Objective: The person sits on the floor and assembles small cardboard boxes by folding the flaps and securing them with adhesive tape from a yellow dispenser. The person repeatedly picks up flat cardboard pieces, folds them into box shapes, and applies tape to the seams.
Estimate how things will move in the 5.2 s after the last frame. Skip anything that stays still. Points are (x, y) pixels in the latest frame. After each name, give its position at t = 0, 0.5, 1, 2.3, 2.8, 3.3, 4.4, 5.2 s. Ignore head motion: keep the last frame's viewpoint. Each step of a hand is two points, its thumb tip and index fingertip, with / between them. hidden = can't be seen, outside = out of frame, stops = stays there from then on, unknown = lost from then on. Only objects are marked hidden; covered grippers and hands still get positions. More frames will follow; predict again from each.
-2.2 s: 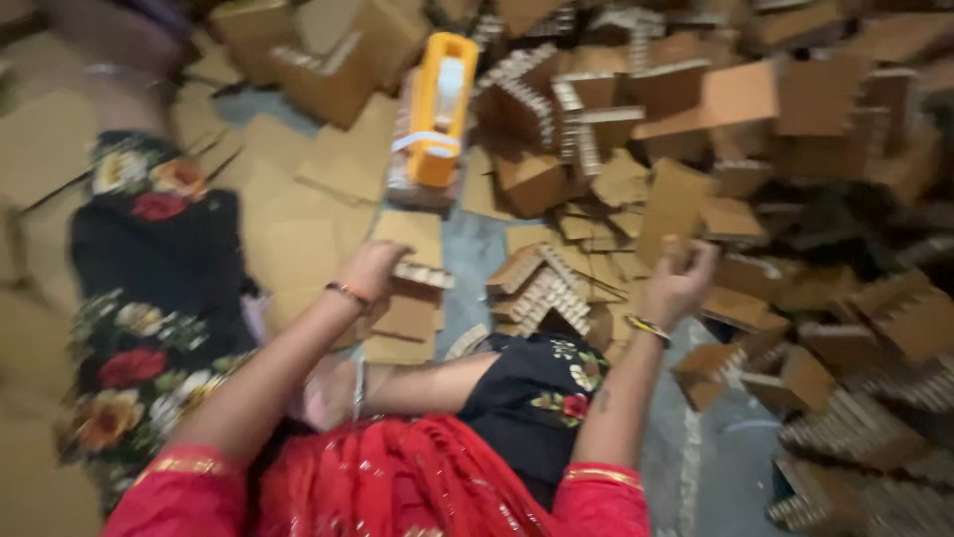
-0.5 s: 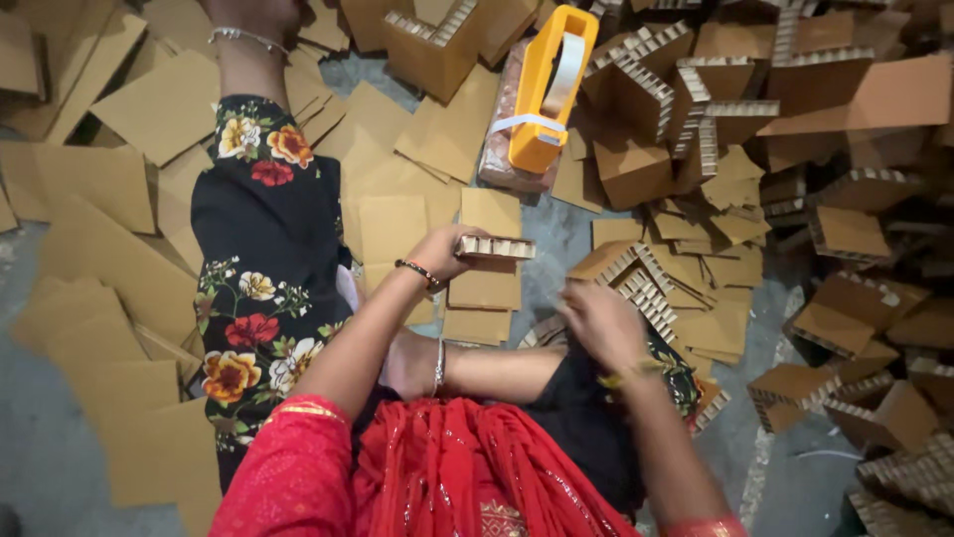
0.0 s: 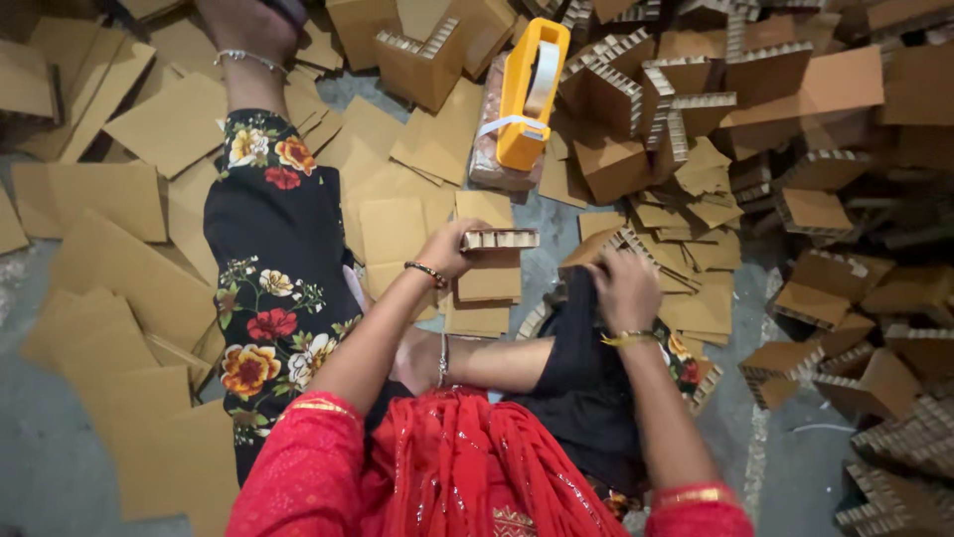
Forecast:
honeycomb cardboard corner piece: (492, 260) (497, 245) (505, 251) (497, 223) (525, 244) (528, 241) (499, 222) (506, 209)
thin brown cardboard sheet: (489, 274) (490, 268) (497, 277) (493, 246) hidden hidden hidden hidden
left hand: (481, 253)/(489, 232) (494, 250)/(494, 217) (502, 256)/(509, 220) (488, 226)/(488, 205) (504, 238)/(518, 214) (493, 246)/(522, 221) (487, 218)/(498, 194) (496, 196)/(506, 174)
right hand: (588, 266)/(601, 265) (497, 252)/(495, 234) (503, 254)/(508, 231) (538, 145)/(528, 151) (535, 219)/(524, 215) (563, 219)/(543, 199) (551, 112)/(549, 114) (510, 214)/(544, 198)

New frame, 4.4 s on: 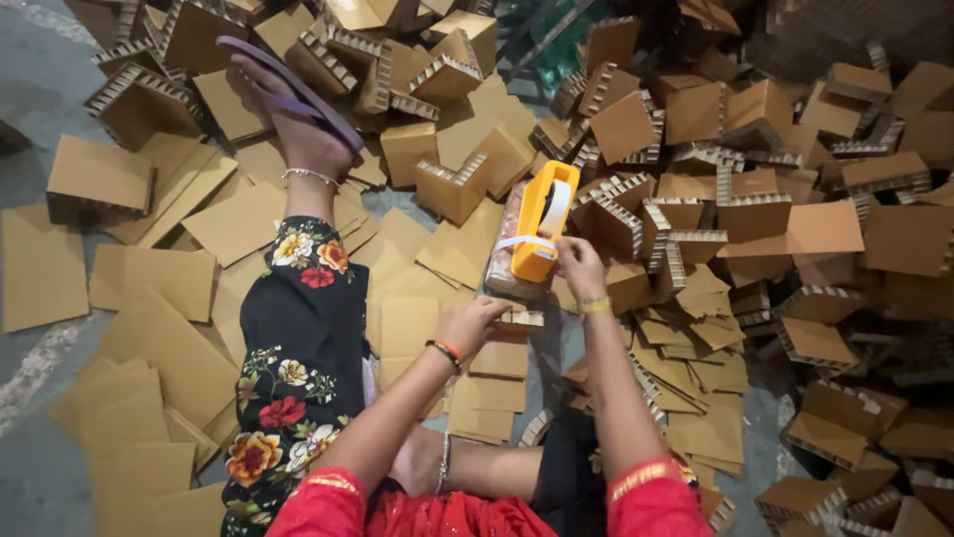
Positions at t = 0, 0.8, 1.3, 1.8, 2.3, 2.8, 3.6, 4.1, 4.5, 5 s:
honeycomb cardboard corner piece: (507, 334) (513, 321) (518, 334) (507, 332) (489, 320) (506, 315) (518, 309) (512, 342) (434, 339) hidden
left hand: (495, 329)/(508, 309) (505, 309)/(515, 290) (498, 326)/(510, 321) (488, 344)/(502, 321) (470, 312)/(491, 293) (496, 289)/(496, 290) (505, 291)/(512, 289) (496, 343)/(516, 319) (425, 325)/(440, 311) (391, 278)/(384, 253)
right hand: (559, 241)/(557, 242) (517, 326)/(549, 314) (532, 318)/(531, 311) (520, 346)/(519, 313) (562, 268)/(554, 265) (527, 309)/(527, 332) (529, 263)/(531, 268) (532, 323)/(529, 312) (577, 294)/(570, 287) (634, 290)/(647, 267)

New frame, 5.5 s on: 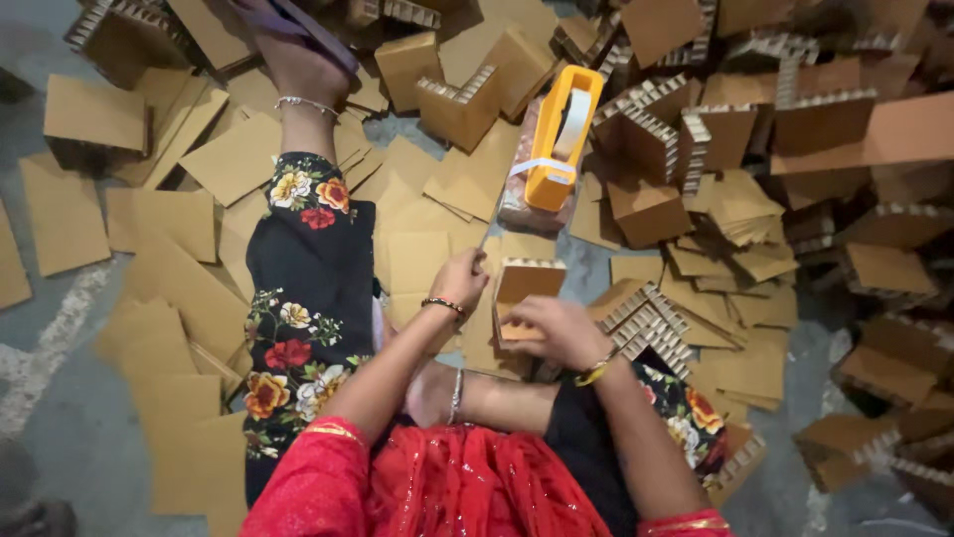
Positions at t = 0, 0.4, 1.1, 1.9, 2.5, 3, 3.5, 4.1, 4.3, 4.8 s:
honeycomb cardboard corner piece: (528, 298) (526, 294) (496, 306) (539, 312) (518, 313) (639, 253) (661, 225) (497, 307) (492, 307) (512, 321)
creased tan cardboard sheet: (519, 251) (516, 229) (484, 233) (596, 269) (523, 272) (484, 272) hidden hidden hidden hidden
creased tan cardboard sheet: hidden hidden hidden hidden hidden (504, 337) (504, 337) (515, 273) (520, 273) (516, 292)
left hand: (481, 271)/(479, 256) (505, 260)/(493, 245) (512, 259)/(510, 246) (519, 308)/(519, 276) (493, 260)/(504, 265) (469, 238)/(474, 237) (479, 317)/(490, 315) (501, 276)/(505, 244) (507, 273)/(510, 242) (534, 303)/(525, 299)
right hand: (513, 343)/(507, 320) (530, 298)/(540, 280) (527, 301)/(518, 289) (544, 300)/(551, 255) (527, 303)/(524, 264) (651, 258)/(676, 254) (667, 248)/(709, 232) (546, 312)/(542, 292) (555, 315)/(543, 293) (560, 306)/(548, 268)

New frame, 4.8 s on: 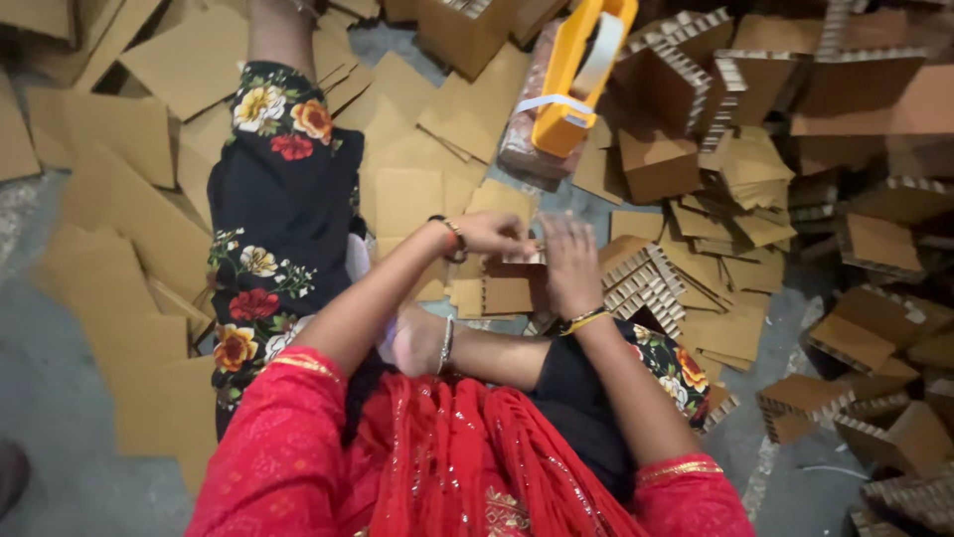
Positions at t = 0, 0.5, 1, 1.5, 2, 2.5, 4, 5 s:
honeycomb cardboard corner piece: (514, 277) (513, 271) (512, 274) (504, 245) (503, 240) (501, 235) (508, 246) (527, 198)
creased tan cardboard sheet: (507, 239) (518, 226) (507, 239) (502, 218) hidden hidden hidden hidden
thin brown cardboard sheet: hidden hidden (759, 164) (759, 164) (740, 164) (755, 183) (498, 266) (516, 220)
left hand: (526, 252)/(516, 247) (502, 227)/(493, 218) (497, 263)/(503, 246) (488, 243)/(505, 216) (485, 236)/(509, 212) (488, 235)/(503, 209) (514, 249)/(520, 219) (512, 180)/(529, 160)
right hand: (554, 258)/(545, 216) (545, 255)/(537, 237) (540, 249)/(533, 230) (591, 227)/(601, 207) (714, 182)/(753, 163) (730, 211)/(783, 202) (509, 242)/(530, 223) (577, 166)/(573, 185)

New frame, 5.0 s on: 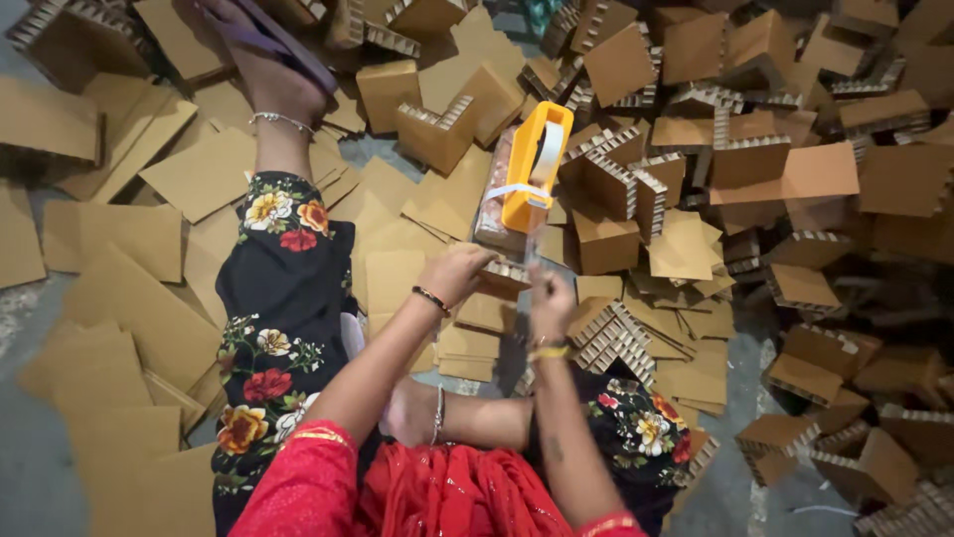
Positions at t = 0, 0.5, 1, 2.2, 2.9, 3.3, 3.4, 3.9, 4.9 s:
honeycomb cardboard corner piece: (495, 291) (504, 276) (506, 269) (498, 279) (496, 268) (501, 272) (500, 270) (514, 281) (502, 272)
thin brown cardboard sheet: (486, 312) (495, 302) (495, 294) hidden hidden hidden hidden hidden hidden
left hand: (480, 276)/(493, 258) (487, 266)/(504, 240) (490, 258)/(507, 244) (473, 279)/(472, 230) (484, 257)/(495, 241) (486, 260)/(498, 244) (488, 259)/(500, 245) (492, 288)/(510, 279) (482, 264)/(497, 252)
right hand: (536, 261)/(535, 277) (513, 272)/(524, 285) (530, 231)/(534, 239) (519, 277)/(521, 256) (529, 256)/(521, 264) (508, 271)/(530, 257) (519, 249)/(528, 234) (528, 261)/(525, 252) (550, 186)/(548, 195)

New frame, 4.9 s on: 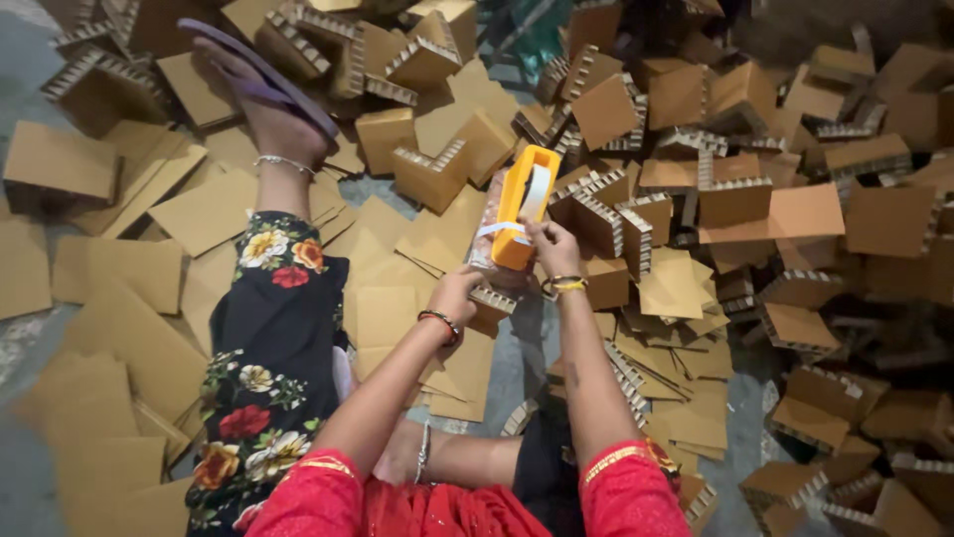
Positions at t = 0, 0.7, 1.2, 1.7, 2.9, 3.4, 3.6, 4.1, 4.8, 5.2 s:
honeycomb cardboard corner piece: (489, 307) (503, 279) (501, 296) (487, 353) hidden hidden hidden hidden hidden hidden
honeycomb cardboard corner piece: (648, 221) (648, 221) (648, 221) (648, 221) (482, 363) (469, 376) (467, 381) (481, 382) (474, 355) (468, 401)
creased tan cardboard sheet: hidden hidden hidden (471, 311) (473, 321) (480, 322) (473, 335) (486, 355) hidden hidden
thin brown cardboard sheet: (671, 285) (671, 285) (671, 285) (671, 285) (671, 285) (671, 285) (671, 285) (671, 285) (695, 290) (488, 363)
left hand: (470, 301)/(484, 288) (481, 276)/(491, 262) (476, 294)/(491, 279) (474, 350)/(489, 335) (455, 318)/(450, 302) (467, 323)/(462, 297) (471, 322)/(466, 316) (464, 372)/(474, 356) (451, 343)/(475, 327) (480, 337)/(489, 325)
right hand: (533, 223)/(533, 231) (501, 291)/(519, 296) (505, 275)/(510, 276) (508, 320)/(510, 309) (491, 356)/(498, 315) (494, 368)/(485, 337) (488, 371)/(485, 322) (549, 332)/(550, 302) (672, 313)/(678, 309) (493, 380)/(499, 353)

